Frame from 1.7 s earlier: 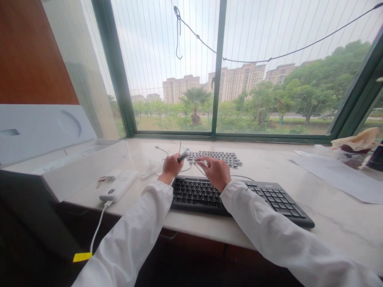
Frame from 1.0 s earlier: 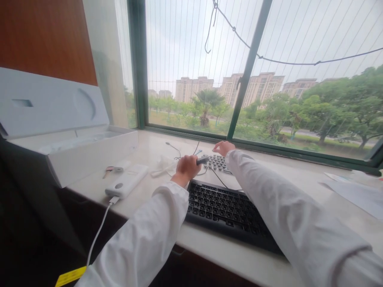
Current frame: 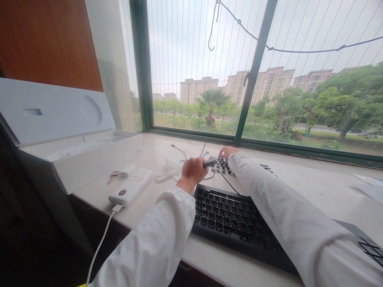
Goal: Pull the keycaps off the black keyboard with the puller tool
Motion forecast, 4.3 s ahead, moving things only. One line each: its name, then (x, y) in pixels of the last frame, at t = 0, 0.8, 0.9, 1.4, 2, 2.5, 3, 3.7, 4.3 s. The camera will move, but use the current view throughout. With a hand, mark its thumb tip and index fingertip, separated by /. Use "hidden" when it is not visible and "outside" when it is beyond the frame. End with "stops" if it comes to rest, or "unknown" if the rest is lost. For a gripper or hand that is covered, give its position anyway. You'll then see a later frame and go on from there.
dark gray keycap puller: (208, 163) (206, 161) (206, 162) (198, 158) (200, 160) (201, 160) stops
left hand: (205, 164)/(203, 166) (205, 160)/(205, 163) (207, 159)/(207, 163) (207, 154)/(204, 166) (210, 155)/(209, 158) (212, 154)/(211, 160) (213, 154)/(207, 162) (215, 159)/(209, 169) (215, 160)/(209, 170)
right hand: (219, 157)/(220, 156) (222, 154)/(223, 154) (223, 160)/(223, 160) (220, 183)/(220, 183) (218, 182)/(219, 186) (219, 181)/(216, 188) (211, 190)/(211, 187) stops

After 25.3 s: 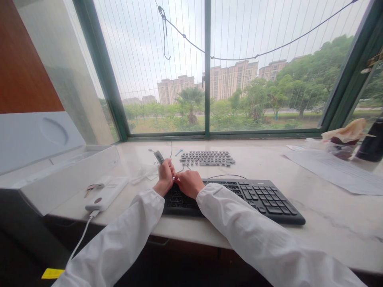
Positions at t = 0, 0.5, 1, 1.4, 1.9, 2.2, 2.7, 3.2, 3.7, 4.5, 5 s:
dark gray keycap puller: (160, 159) (156, 159) (161, 157) (162, 157) (159, 159) (158, 158) (158, 158) (156, 156) (158, 157) (150, 168) hidden
left hand: (172, 160)/(167, 167) (170, 160)/(165, 167) (173, 159)/(166, 165) (174, 160)/(168, 166) (171, 160)/(166, 166) (171, 160)/(165, 166) (170, 160)/(164, 165) (169, 158)/(164, 164) (170, 160)/(164, 166) (161, 165)/(161, 171) unknown

